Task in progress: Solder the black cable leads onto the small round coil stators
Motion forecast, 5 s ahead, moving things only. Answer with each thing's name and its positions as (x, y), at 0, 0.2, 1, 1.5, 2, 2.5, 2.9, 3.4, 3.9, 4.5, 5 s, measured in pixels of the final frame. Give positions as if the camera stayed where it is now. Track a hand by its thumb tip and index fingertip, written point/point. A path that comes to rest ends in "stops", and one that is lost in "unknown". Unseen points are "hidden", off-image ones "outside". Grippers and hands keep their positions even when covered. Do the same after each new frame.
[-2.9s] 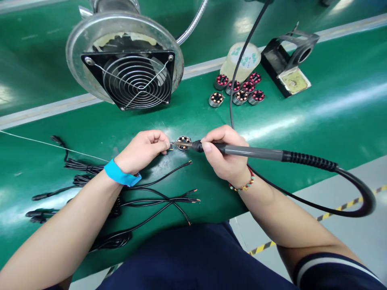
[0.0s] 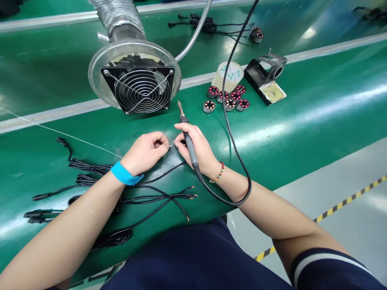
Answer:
grey soldering iron: (189, 143) (192, 141) (234, 147) (232, 145) (190, 145) (189, 143) (187, 145) (190, 144) (188, 147) (204, 148) (236, 150)
thin silver solder wire: (79, 139) (83, 139) (98, 142) (97, 142) (93, 142) (85, 147) (79, 151) (85, 128) (88, 137) (93, 138) (106, 140)
bundled black cable: (90, 167) (91, 166) (97, 164) (97, 165) (95, 166) (91, 167) (90, 168) (90, 167) (91, 168) (94, 167) (100, 164)
right hand: (179, 143)/(171, 127) (182, 140)/(175, 124) (203, 141)/(198, 147) (201, 137)/(195, 136) (179, 144)/(171, 131) (180, 146)/(171, 129) (177, 147)/(169, 133) (177, 147)/(172, 129) (179, 148)/(170, 135) (186, 140)/(180, 127) (202, 143)/(198, 148)

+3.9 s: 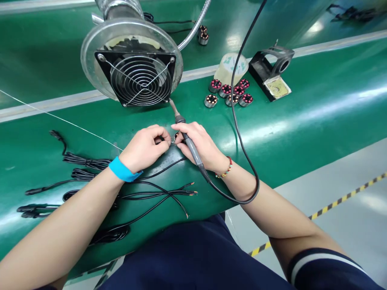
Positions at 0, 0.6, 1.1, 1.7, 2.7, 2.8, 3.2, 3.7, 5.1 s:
grey soldering iron: (189, 143) (206, 144) (240, 145) (241, 146) (186, 143) (187, 142) (188, 142) (189, 143) (199, 138)
thin silver solder wire: (82, 129) (89, 130) (102, 132) (106, 135) (97, 134) (94, 135) (72, 141) (77, 141) outside
round copper coil stator: (178, 138) (180, 138) (180, 138) (180, 138) (177, 138) (177, 138) (179, 139) (180, 142) (191, 135)
bundled black cable: (86, 162) (89, 161) (95, 158) (98, 158) (91, 159) (89, 159) (84, 159) (87, 160) (98, 160)
left hand: (167, 143)/(169, 145) (167, 143)/(168, 146) (167, 144)/(167, 147) (169, 144)/(167, 147) (168, 143)/(168, 145) (168, 143)/(168, 141) (166, 138)/(162, 143) (172, 137)/(166, 143) (90, 149)/(97, 142)
right hand: (180, 144)/(170, 129) (187, 134)/(181, 120) (205, 137)/(199, 143) (204, 138)/(199, 145) (178, 141)/(168, 130) (179, 140)/(169, 128) (180, 144)/(171, 125) (180, 146)/(172, 125) (186, 138)/(186, 120)

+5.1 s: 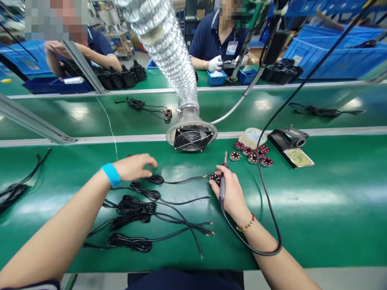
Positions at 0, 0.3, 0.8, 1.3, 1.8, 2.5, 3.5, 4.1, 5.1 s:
grey soldering iron: (223, 184) (219, 185) (221, 190) (222, 188) (233, 168) (214, 182) (209, 191) (210, 190) (207, 188)
thin silver solder wire: (111, 129) (111, 129) (101, 142) (140, 141) (136, 142) (126, 151) (152, 158) (152, 162) (150, 157)
round copper coil stator: (215, 179) (196, 170) (157, 154) stops
bundled black cable: (154, 179) (132, 163) (105, 151) stops
round copper coil stator: (235, 156) (235, 156) (235, 156) (235, 156) (223, 166) (205, 181) (202, 185) stops
left hand: (154, 171)/(156, 167) (125, 165)/(122, 165) (159, 169)/(159, 166) (202, 188)/(198, 189) (197, 182)/(195, 185) (191, 180)/(192, 180) (201, 185)/(194, 187) (202, 182)/(195, 182) (202, 185)/(195, 187)
right hand: (212, 181)/(214, 167) (207, 180)/(209, 169) (206, 184)/(208, 171) (212, 183)/(209, 170) (227, 169)/(226, 156) (203, 187)/(203, 170) (198, 189)/(198, 175) (197, 189)/(198, 174) (196, 186)/(200, 172)

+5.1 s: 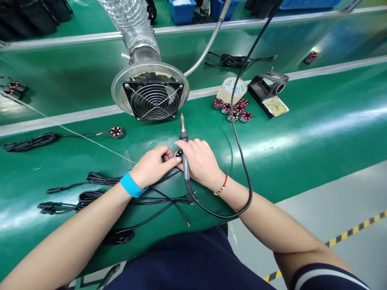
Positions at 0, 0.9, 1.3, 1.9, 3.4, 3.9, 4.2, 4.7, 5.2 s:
grey soldering iron: (185, 160) (186, 161) (187, 161) (208, 149) (200, 159) (222, 154) (228, 155) (227, 157) (211, 153)
thin silver solder wire: (82, 137) (67, 148) (80, 142) (77, 149) (73, 148) (89, 153) (94, 153) (99, 154) (98, 153)
left hand: (178, 157)/(171, 162) (175, 156)/(169, 164) (173, 152)/(168, 160) (177, 165)/(173, 167) (182, 161)/(176, 164) (169, 152)/(170, 155) stops
right hand: (171, 160)/(175, 143) (172, 164)/(174, 144) (174, 164)/(173, 145) (194, 147)/(192, 131) (180, 159)/(183, 141) (196, 147)/(194, 143) (197, 149)/(198, 151) (196, 150)/(197, 153) (190, 149)/(187, 136)

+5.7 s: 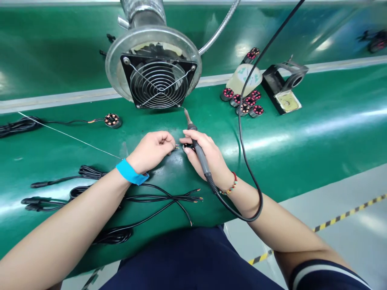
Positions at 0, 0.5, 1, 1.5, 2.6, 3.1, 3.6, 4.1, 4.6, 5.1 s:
grey soldering iron: (200, 153) (200, 152) (205, 149) (259, 159) (223, 154) (196, 152) (197, 151) (202, 150) (202, 155) (202, 155)
thin silver solder wire: (82, 141) (78, 137) (85, 139) (94, 146) (97, 148) (93, 146) (80, 140) (47, 116) outside outside
bundled black cable: (94, 173) (94, 173) (95, 173) (95, 173) (95, 173) (95, 173) (95, 173) (101, 174) (113, 179) (113, 179)
bundled black cable: (101, 56) (101, 56) (101, 56) (101, 56) (101, 56) (101, 56) (101, 56) (101, 56) (101, 56) (6, 55)
left hand: (173, 146)/(174, 149) (178, 147)/(175, 148) (178, 149)/(176, 152) (179, 152)/(177, 156) (177, 152)/(177, 155) (177, 150)/(175, 153) (177, 150)/(177, 151) (179, 149)/(179, 156) (134, 118)/(143, 108) (60, 41)/(54, 38)
right hand: (187, 148)/(180, 133) (184, 148)/(181, 130) (191, 145)/(187, 127) (221, 147)/(216, 151) (200, 146)/(196, 127) (187, 149)/(178, 135) (187, 151)/(179, 136) (185, 151)/(184, 133) (186, 151)/(183, 137) (190, 148)/(181, 137)

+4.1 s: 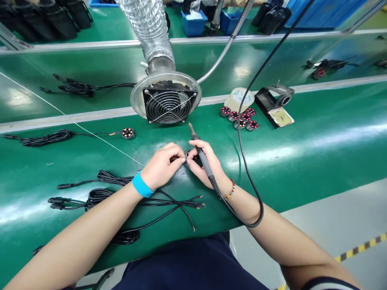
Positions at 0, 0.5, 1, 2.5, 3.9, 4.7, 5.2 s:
grey soldering iron: (203, 158) (204, 162) (203, 162) (195, 156) (201, 167) (206, 163) (206, 163)
thin silver solder wire: (85, 130) (43, 94) stops
bundled black cable: (115, 179) (125, 183) (125, 183) (125, 183) (125, 183) (117, 180) (117, 181)
bundled black cable: (77, 87) (77, 87) (46, 78) outside hidden hidden hidden
round copper coil stator: (234, 87) (234, 87) (234, 87) (234, 87) (168, 136) (180, 139) (180, 139)
round red coil stator: (230, 91) (230, 91) (230, 91) (230, 91) (162, 137) (185, 154) (185, 154)
left hand: (184, 157)/(183, 163) (153, 132)/(159, 125) (96, 75)/(92, 73) outside (174, 142)/(173, 136) (187, 166)/(189, 165) (185, 165)/(188, 167)
right hand: (189, 159)/(188, 144) (190, 159)/(187, 147) (193, 156)/(185, 147) (185, 160)/(180, 150) (194, 163)/(186, 155) (194, 163)/(190, 151) (193, 162)/(189, 151)

